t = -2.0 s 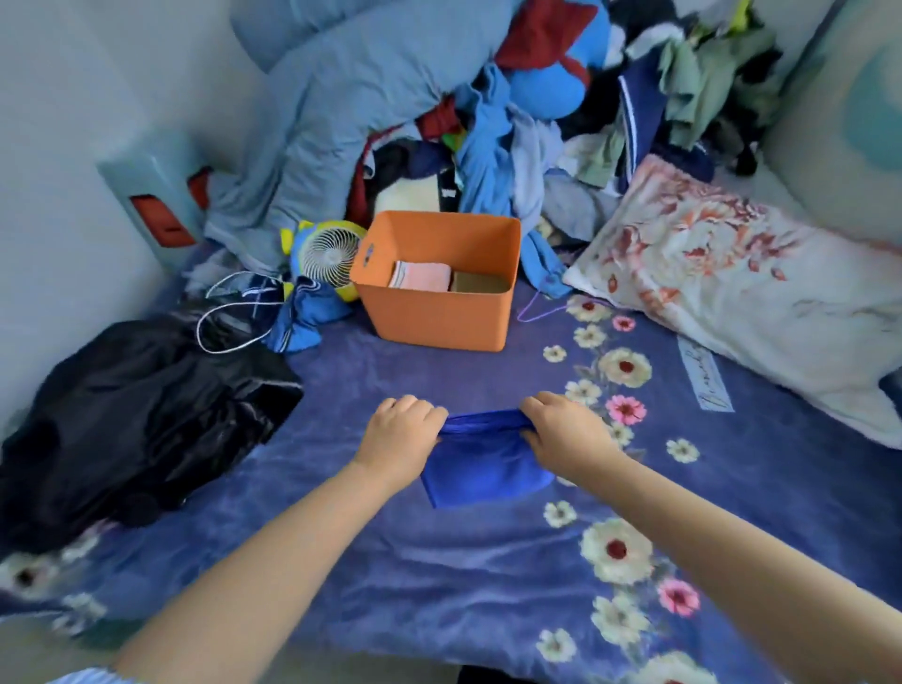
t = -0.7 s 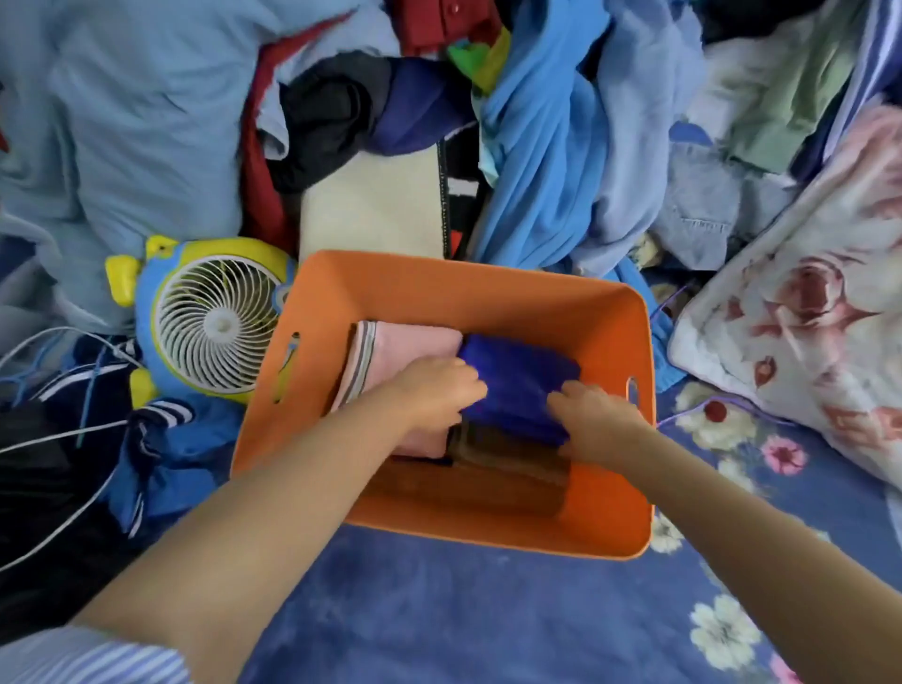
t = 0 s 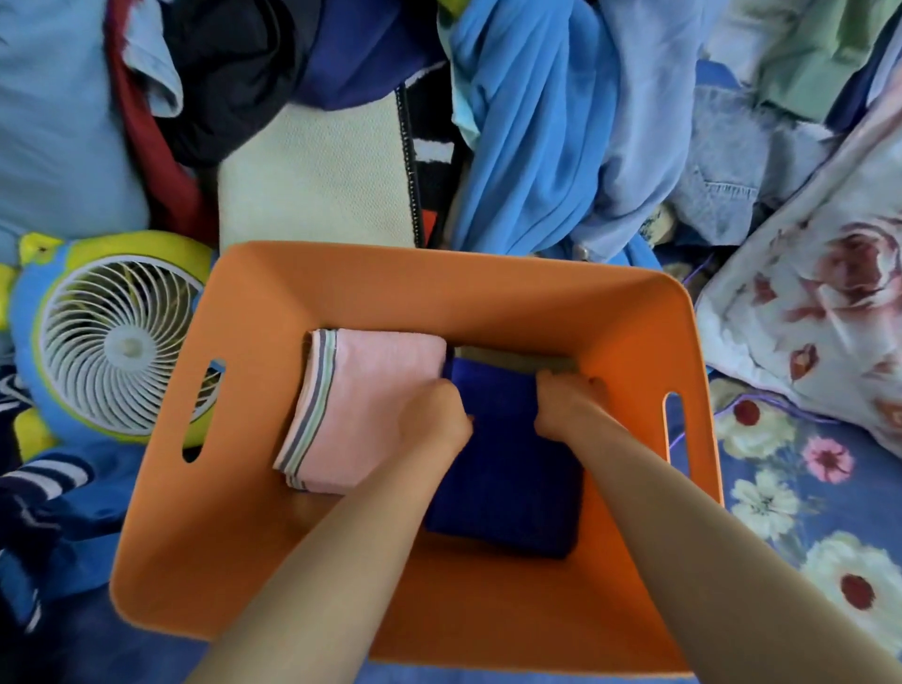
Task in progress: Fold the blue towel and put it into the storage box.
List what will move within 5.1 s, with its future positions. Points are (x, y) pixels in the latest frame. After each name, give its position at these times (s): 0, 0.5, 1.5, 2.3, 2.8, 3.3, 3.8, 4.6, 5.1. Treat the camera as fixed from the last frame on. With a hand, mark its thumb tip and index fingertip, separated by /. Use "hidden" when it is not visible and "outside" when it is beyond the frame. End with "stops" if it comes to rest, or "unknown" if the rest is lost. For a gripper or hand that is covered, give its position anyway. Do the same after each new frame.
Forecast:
blue towel: (505, 457) (509, 433) (593, 562) hidden hidden hidden hidden hidden hidden
left hand: (462, 408)/(449, 405) (466, 399)/(452, 364) (535, 317)/(541, 257) unknown
right hand: (547, 410)/(543, 390) (555, 387)/(551, 365) (799, 336)/(746, 289) unknown

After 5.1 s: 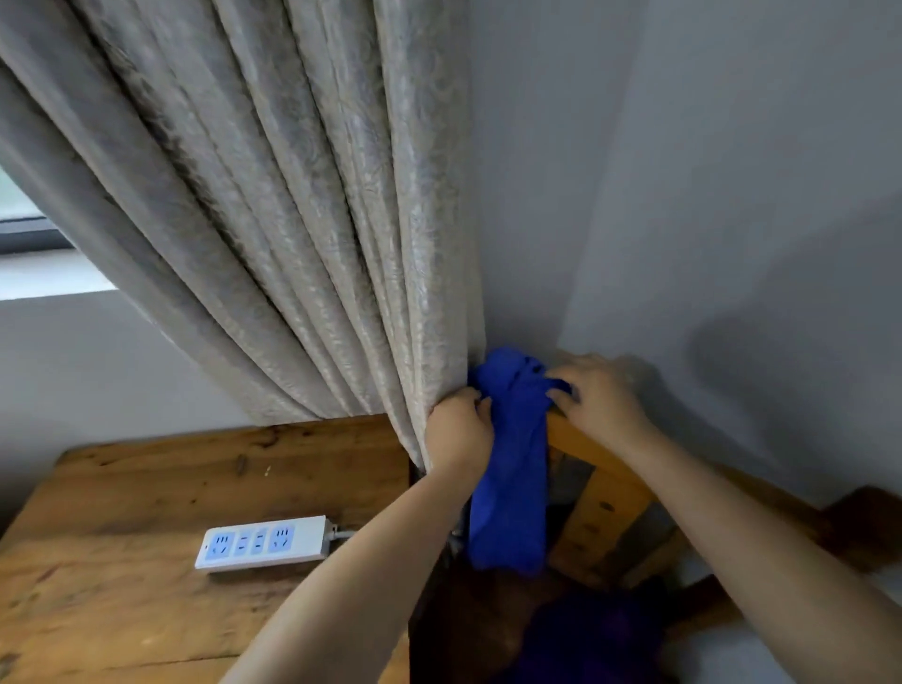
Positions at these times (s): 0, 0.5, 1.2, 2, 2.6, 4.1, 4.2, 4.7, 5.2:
blue towel with white tag: (513, 460) (530, 465) outside outside outside outside outside outside outside
left hand: (481, 392)/(481, 403) (496, 392)/(497, 428) outside outside outside outside outside outside outside
right hand: (548, 386)/(542, 372) (619, 387)/(610, 375) outside (45, 661)/(60, 640) outside outside outside (37, 646)/(77, 632) outside

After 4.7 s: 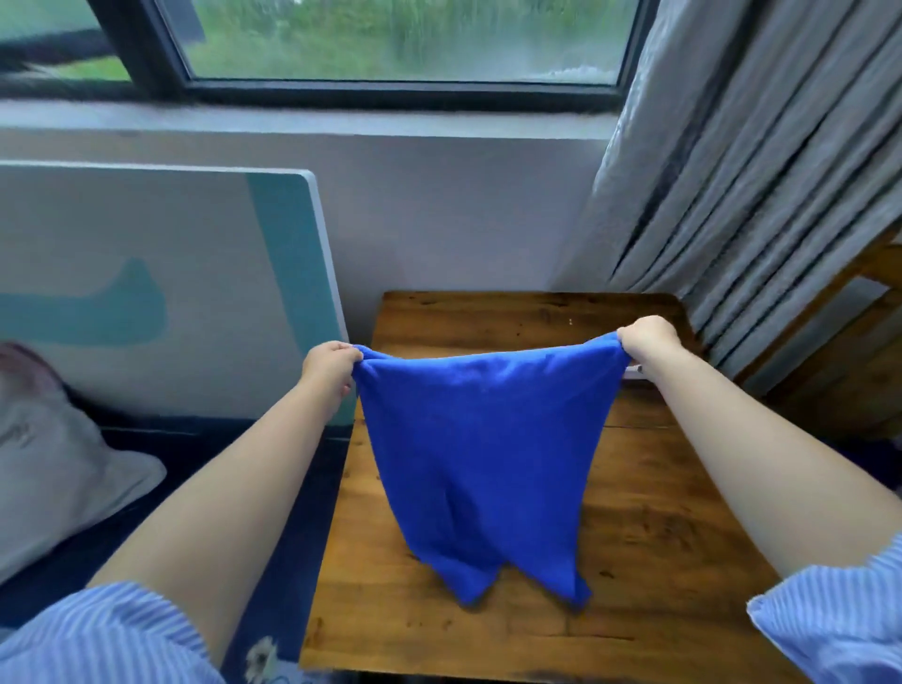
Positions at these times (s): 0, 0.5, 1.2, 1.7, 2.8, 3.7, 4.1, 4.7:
blue towel with white tag: (488, 454) (478, 264) (478, 463) (471, 505) (477, 502) (465, 484) (466, 495) (464, 499)
left hand: (354, 360)/(358, 359) (337, 183)/(342, 169) (362, 536)/(365, 548) (343, 609)/(349, 607) (406, 423)/(400, 426) (390, 408)/(382, 411) (382, 401)/(371, 413) (377, 400)/(365, 410)
right hand: (622, 342)/(620, 348) (596, 113)/(593, 126) (592, 518)/(598, 504) (597, 596)/(590, 572) (542, 427)/(537, 423) (498, 418)/(493, 420) (525, 409)/(531, 408) (536, 398)/(542, 402)

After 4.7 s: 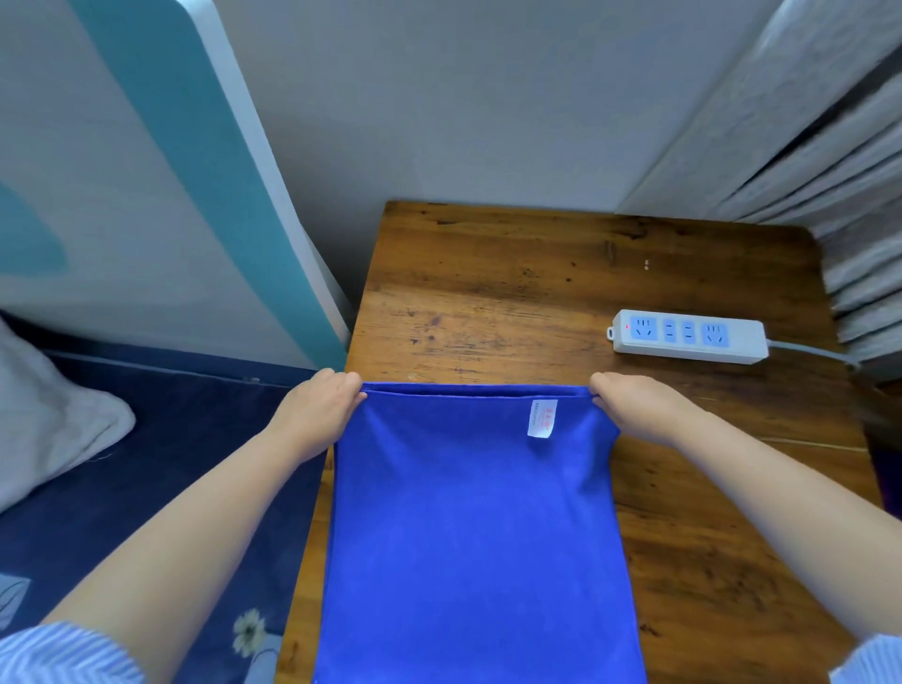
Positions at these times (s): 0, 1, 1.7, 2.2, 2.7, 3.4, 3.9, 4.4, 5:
blue towel with white tag: (476, 536) (478, 537) (479, 554) (478, 559) (478, 466) (504, 416) (505, 354) (505, 373) (496, 489)
left hand: (365, 384)/(348, 398) (337, 392)/(331, 387) (322, 426)/(334, 421) (310, 434)/(324, 424) (263, 315)/(274, 312) (136, 299)/(160, 277) (203, 218)/(233, 213) (306, 423)/(323, 410) (327, 615)/(340, 607)
right hand: (589, 393)/(597, 401) (584, 394)/(597, 389) (592, 428)/(579, 421) (589, 429)/(580, 430) (706, 330)/(697, 313) outside (897, 254)/(829, 234) (736, 465)/(705, 440) outside

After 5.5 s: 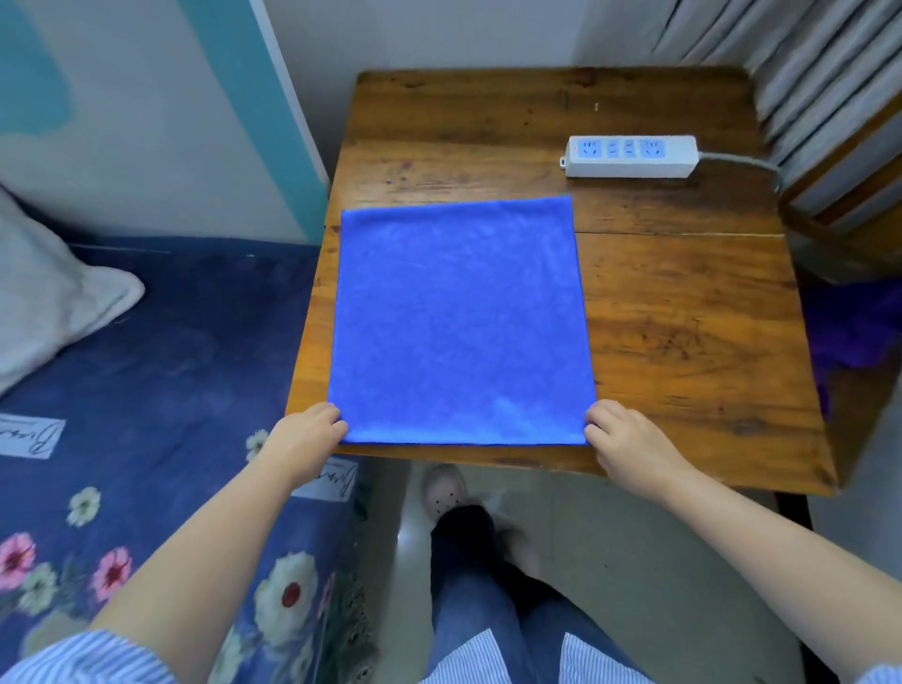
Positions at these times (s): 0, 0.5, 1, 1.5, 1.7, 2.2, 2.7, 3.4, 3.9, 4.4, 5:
blue towel with white tag: (461, 324) (458, 331) (458, 331) (458, 331) (458, 331) (459, 331) (464, 341) (458, 383) stops
left hand: (325, 435)/(343, 422) (359, 401)/(352, 403) (408, 341)/(397, 309) (417, 258)/(411, 231) (412, 239)/(410, 216) (367, 224)/(366, 211) (338, 265)/(346, 264) (303, 442)/(315, 431) (329, 445)/(340, 444) (348, 427)/(347, 430) (399, 360)/(389, 328)
right hand: (626, 468)/(609, 455) (566, 410)/(578, 417) (474, 416)/(478, 388) (454, 265)/(459, 235) (460, 243)/(460, 216) (557, 215)/(561, 212) (590, 263)/(581, 262) (619, 421)/(610, 413) (616, 469)/(605, 457) (584, 450)/(577, 438) (505, 351)/(510, 314)

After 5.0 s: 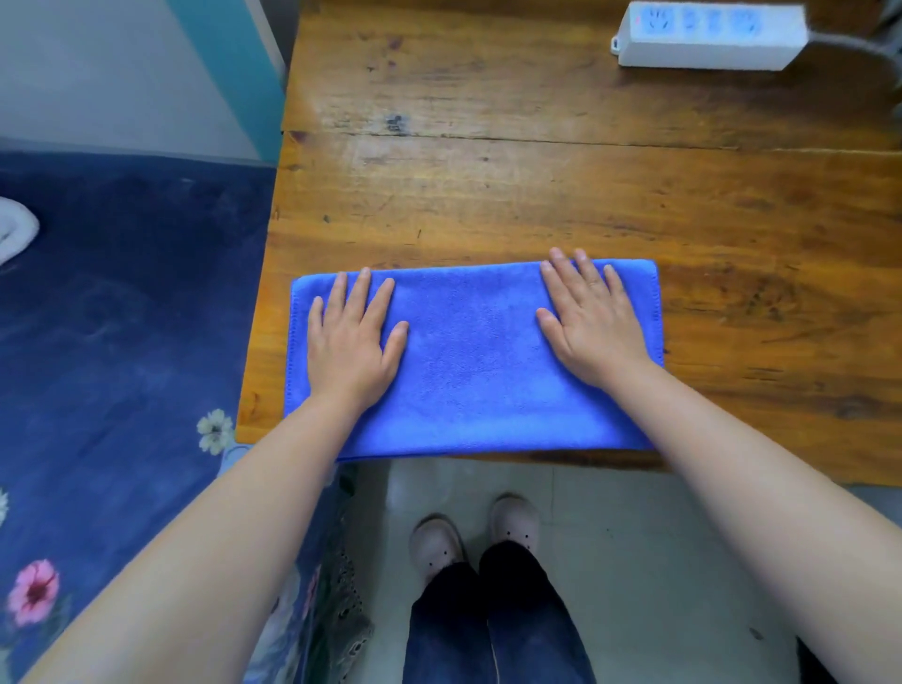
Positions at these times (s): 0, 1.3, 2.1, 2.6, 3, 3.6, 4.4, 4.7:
blue towel with white tag: (474, 358) (471, 352) (563, 342) (579, 328) (608, 321) (558, 348) (539, 345) (539, 345)
left hand: (396, 320)/(380, 277) (512, 424)/(475, 341) (624, 225)/(603, 186) (665, 151)/(686, 144) (570, 150)/(584, 150) (392, 351)/(423, 352) (519, 364)/(500, 311) (502, 400)/(466, 347)
right hand: (539, 307)/(545, 257) (624, 424)/(673, 382) (718, 338)/(710, 327) (767, 280)/(756, 263) (808, 266)/(791, 251) (604, 479)/(587, 459) (672, 344)/(659, 313) (555, 274)/(540, 228)

